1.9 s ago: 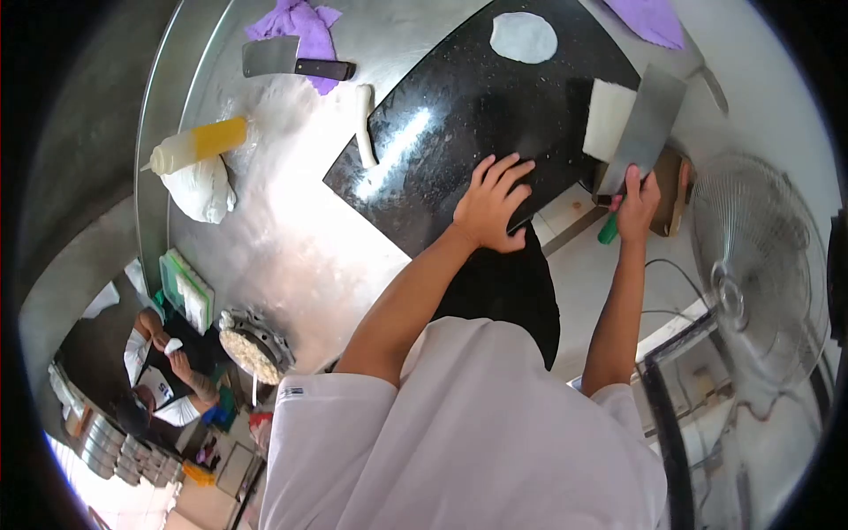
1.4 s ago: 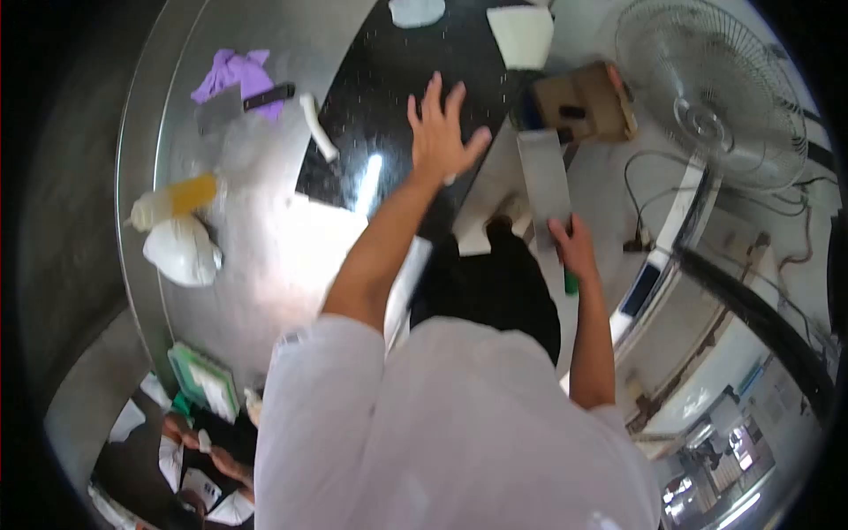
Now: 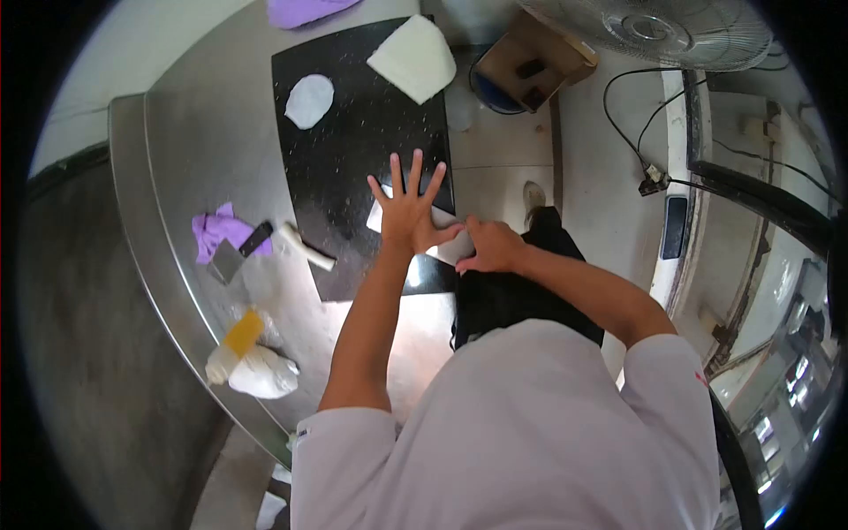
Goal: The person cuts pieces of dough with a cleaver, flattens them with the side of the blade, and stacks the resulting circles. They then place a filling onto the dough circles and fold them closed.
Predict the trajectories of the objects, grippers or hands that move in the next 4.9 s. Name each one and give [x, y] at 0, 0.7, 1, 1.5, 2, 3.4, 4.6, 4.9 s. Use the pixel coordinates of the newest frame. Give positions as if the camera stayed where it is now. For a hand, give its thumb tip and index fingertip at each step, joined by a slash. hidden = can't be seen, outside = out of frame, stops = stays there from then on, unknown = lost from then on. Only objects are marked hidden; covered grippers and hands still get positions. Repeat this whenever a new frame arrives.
green-handled cleaver: [435, 232] [422, 191] [434, 207] [423, 186] [419, 176] [410, 177] [463, 276] [434, 247]
white dough piece: [428, 228] [428, 228] [428, 228] [428, 228] [428, 228] [428, 228] [358, 208] [315, 165]
left hand: [458, 220]/[440, 157] [448, 174]/[401, 121] [460, 184]/[427, 128] [451, 166]/[409, 116] [438, 151]/[387, 109] [438, 170]/[421, 108] [347, 211]/[342, 200] [315, 166]/[307, 154]
right hand: [460, 262]/[468, 219] [464, 216]/[457, 171] [480, 236]/[474, 187] [472, 212]/[458, 162] [468, 186]/[446, 136] [450, 208]/[455, 160] [496, 302]/[499, 276] [472, 254]/[473, 228]

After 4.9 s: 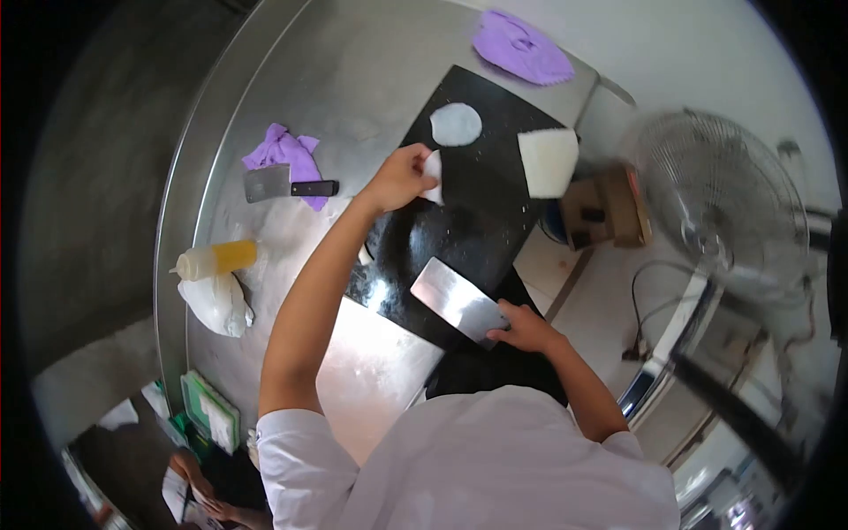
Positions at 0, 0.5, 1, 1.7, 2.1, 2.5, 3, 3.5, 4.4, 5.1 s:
green-handled cleaver: [462, 306] [487, 244] [406, 230] [407, 265] [514, 253] [547, 309] [594, 237] [553, 165] [580, 358] [556, 331]
white dough piece: [432, 178] [451, 124] stops
white dough piece: hidden hidden hidden [366, 286] [434, 296] [462, 285] stops
left hand: [435, 180]/[436, 165] [386, 171]/[369, 158] [381, 280]/[368, 277] [359, 288]/[352, 286] [422, 295]/[418, 294] [452, 287]/[444, 252] [494, 254]/[460, 217] [500, 262]/[465, 214] [455, 180]/[422, 150] [501, 257]/[471, 216]
right hand: [490, 330]/[501, 310] [525, 259]/[525, 238] [450, 223]/[445, 206] [444, 272]/[433, 246] [520, 289]/[532, 274] [544, 340]/[555, 334] [586, 269]/[590, 260] [564, 174]/[569, 183] [575, 365]/[573, 380] [548, 351]/[556, 357]

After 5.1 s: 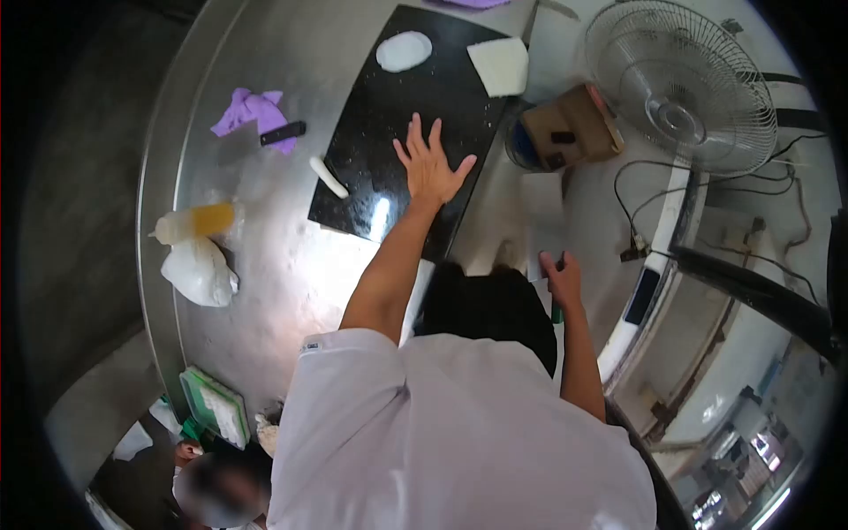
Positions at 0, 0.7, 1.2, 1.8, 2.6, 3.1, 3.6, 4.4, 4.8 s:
green-handled cleaver: [545, 231] [440, 165] [447, 155] [445, 166] [468, 158] [460, 137] [499, 200] [450, 201] [451, 170]
left hand: [470, 154]/[432, 118] [471, 151]/[453, 96] [481, 161]/[482, 106] [478, 176]/[490, 120] [502, 160]/[493, 108] [493, 136]/[481, 82] [452, 178]/[456, 179] [482, 200]/[481, 144] [480, 176]/[483, 118]
right hand: [541, 252]/[552, 260] [465, 202]/[481, 170] [467, 197]/[485, 167] [455, 216]/[473, 184] [494, 197]/[505, 158] [483, 169]/[490, 137] [504, 236]/[521, 222] [475, 231]/[488, 204] [479, 209]/[491, 175]

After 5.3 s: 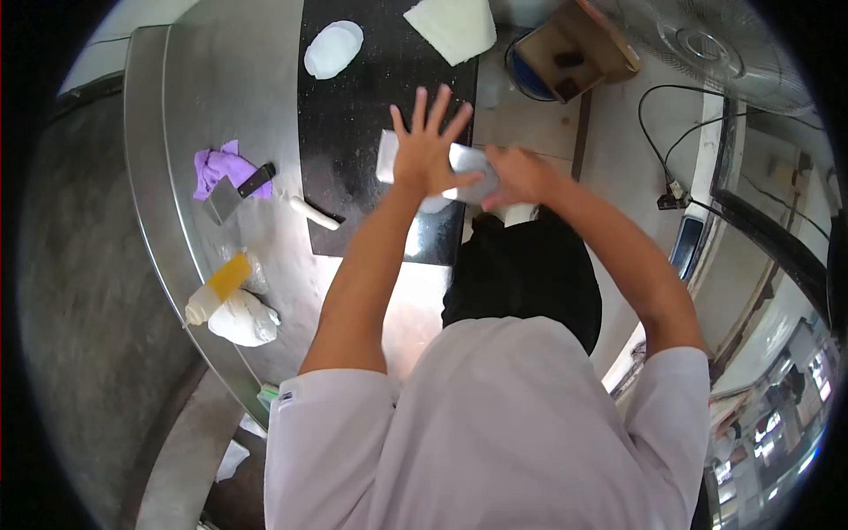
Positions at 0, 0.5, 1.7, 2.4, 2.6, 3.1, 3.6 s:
green-handled cleaver: [444, 167] [448, 175] [449, 157] [433, 135] [427, 133] [437, 156] [440, 249]
white dough piece: [435, 201] [435, 201] [435, 201] [435, 201] [435, 201] [435, 201] [408, 195]
left hand: [481, 170]/[470, 102] [484, 175]/[476, 110] [482, 150]/[473, 88] [466, 141]/[472, 74] [461, 136]/[471, 78] [424, 181]/[459, 164] [391, 181]/[392, 173]
right hand: [490, 203]/[494, 156] [491, 208]/[493, 159] [490, 190]/[488, 136] [465, 182]/[479, 138] [458, 178]/[471, 138] [469, 195]/[472, 163] [469, 280]/[475, 254]

